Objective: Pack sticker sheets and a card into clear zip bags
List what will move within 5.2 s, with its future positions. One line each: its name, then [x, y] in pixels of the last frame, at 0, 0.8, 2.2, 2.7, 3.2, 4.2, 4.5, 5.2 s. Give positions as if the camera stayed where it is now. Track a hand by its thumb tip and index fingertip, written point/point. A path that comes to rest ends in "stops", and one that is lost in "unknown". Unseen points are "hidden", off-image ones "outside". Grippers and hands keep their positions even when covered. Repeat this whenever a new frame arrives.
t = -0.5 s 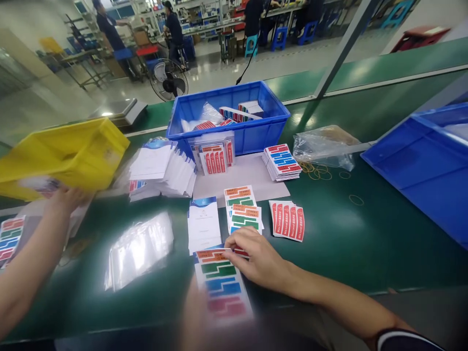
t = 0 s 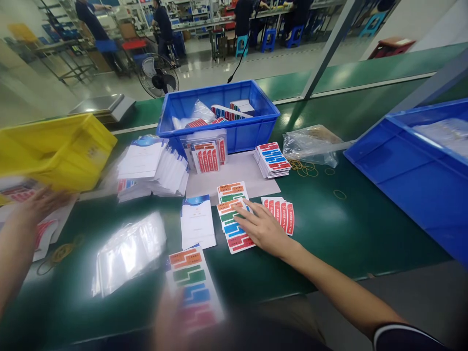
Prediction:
multicolour sticker sheet: [194, 290] [205, 289] hidden hidden hidden hidden hidden hidden
red sticker sheet: [282, 214] [279, 216] [236, 272] [215, 282] [209, 276] [210, 297] [210, 299] [210, 291]
clear zip bag: hidden hidden hidden hidden [131, 248] [191, 269] [192, 267] [183, 285]
multicolour sticker sheet: [236, 224] [236, 199] stops
left hand: [179, 284]/[178, 268] [199, 283]/[189, 269] [226, 275]/[227, 268] [205, 298]/[216, 294] [157, 263]/[151, 261] [211, 293]/[209, 308] [208, 296]/[214, 295] [184, 298]/[184, 316]
right hand: [243, 232]/[232, 224] [256, 224]/[252, 199] [255, 304]/[240, 291] [221, 282]/[213, 254] [221, 273]/[216, 277] [210, 285]/[210, 298] [210, 288]/[212, 302] [217, 279]/[219, 292]

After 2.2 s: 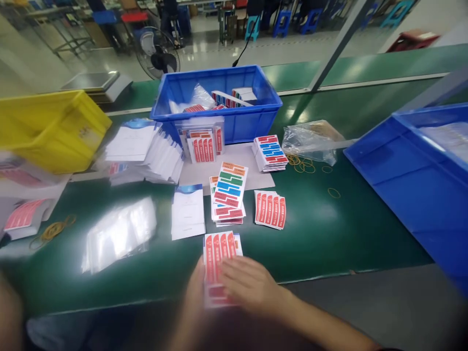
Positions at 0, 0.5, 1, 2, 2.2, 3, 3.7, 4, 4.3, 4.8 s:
red sticker sheet: [219, 259] [198, 266] [194, 261] [193, 280] [193, 282] [193, 274] [227, 263] [228, 269] [224, 265] [203, 265]
clear zip bag: hidden hidden [120, 230] [177, 253] [178, 252] [168, 267] [177, 262] [176, 268] [172, 270] [186, 264]
left hand: [210, 261]/[213, 255] [187, 281]/[198, 277] [145, 245]/[140, 243] [195, 276]/[191, 290] [192, 279]/[198, 278] [168, 279]/[166, 296] [196, 264]/[197, 277] [202, 264]/[206, 273] [200, 262]/[204, 268] [204, 267]/[209, 270]
right hand: [234, 289]/[221, 277] [205, 267]/[199, 240] [205, 259]/[201, 262] [194, 269]/[193, 281] [194, 272]/[194, 285] [201, 264]/[202, 276] [236, 258]/[248, 229] [235, 259]/[239, 237] [231, 256]/[232, 234] [214, 265]/[219, 234]

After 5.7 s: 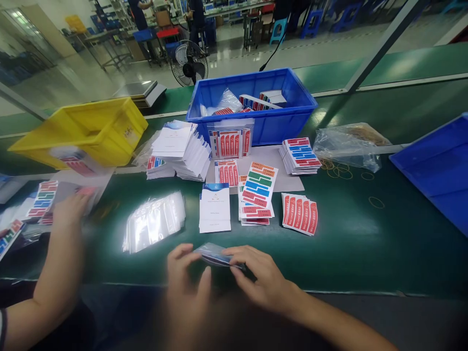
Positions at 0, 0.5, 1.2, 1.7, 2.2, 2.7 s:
red sticker sheet: [218, 257] hidden hidden hidden [239, 256] [241, 252]
clear zip bag: [216, 255] [218, 252] [223, 252] [233, 256] [235, 257] [236, 253]
left hand: [205, 266]/[200, 256] [204, 255]/[211, 259] [214, 249]/[216, 254] [223, 256]/[221, 249] [218, 251]/[220, 259] [219, 252]/[224, 257]
right hand: [236, 270]/[228, 267] [239, 262]/[223, 257] [243, 257]/[228, 253] [246, 253]/[240, 251] [253, 248]/[251, 250] [252, 254]/[244, 248]

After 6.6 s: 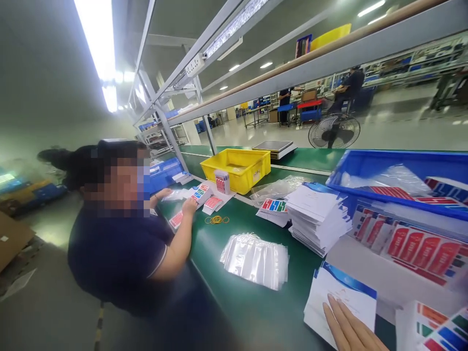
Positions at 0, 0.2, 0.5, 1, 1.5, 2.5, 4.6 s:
white card with blue header: hidden [336, 307] [334, 311] [335, 319] [334, 313] [335, 306] hidden

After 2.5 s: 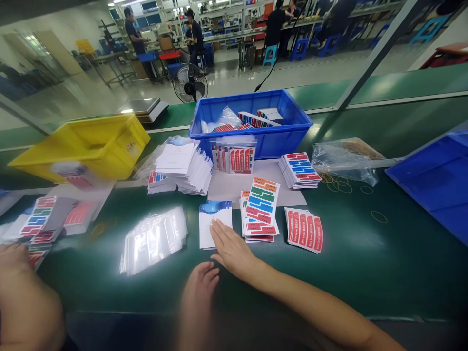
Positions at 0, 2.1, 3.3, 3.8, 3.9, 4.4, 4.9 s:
multicolour sticker sheet: [261, 206] [266, 223] [256, 205] stops
multicolour sticker sheet: hidden hidden hidden [259, 283] [260, 286] [256, 260] [220, 273]
red sticker sheet: [304, 230] [304, 230] [306, 231] [317, 227] [326, 223] [252, 287] [221, 274]
right hand: [212, 253]/[209, 232] [284, 194]/[276, 198] [317, 227]/[316, 218] [338, 216]/[328, 220] [350, 221]/[343, 232] [261, 267]/[257, 247] [222, 271]/[221, 273]

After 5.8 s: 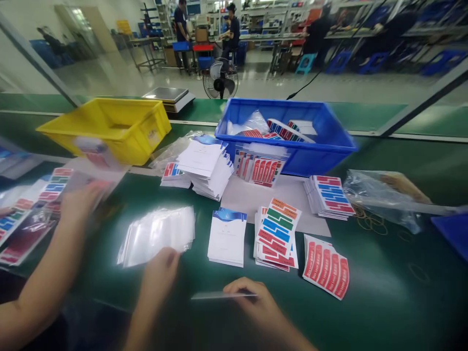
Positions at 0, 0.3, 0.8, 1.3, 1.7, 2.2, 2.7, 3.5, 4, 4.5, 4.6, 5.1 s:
multicolour sticker sheet: [225, 295] [232, 280] [226, 271] [225, 271] [233, 273] [250, 275] [266, 286] [251, 296] [245, 302] hidden hidden hidden
red sticker sheet: [225, 295] [233, 290] [232, 292] [230, 289] [233, 287] [250, 283] [257, 290] [250, 315] [242, 313] stops
clear zip bag: [170, 234] [174, 233] [218, 251] [216, 249] [215, 272] [182, 285] [196, 277] [208, 282] [230, 304] [236, 316] [234, 318] [249, 316]
left hand: [183, 250]/[184, 257] [187, 251]/[182, 262] [234, 287]/[230, 304] [227, 285]/[226, 296] [228, 301]/[227, 313] [183, 289]/[179, 314] [210, 283]/[209, 297] [236, 299]/[238, 313] [241, 314]/[242, 337] [229, 327]/outside [226, 328]/outside [236, 323]/[240, 299]
right hand: [238, 293]/[233, 297] [243, 285]/[237, 277] [232, 280]/[228, 292] [233, 284]/[239, 301] [240, 284]/[243, 298] [263, 293]/[259, 262] [270, 296]/[258, 288] [257, 306]/[244, 306] [257, 321]/[253, 286] [259, 332]/[255, 300] outside/[254, 306] [273, 328]/[267, 329]

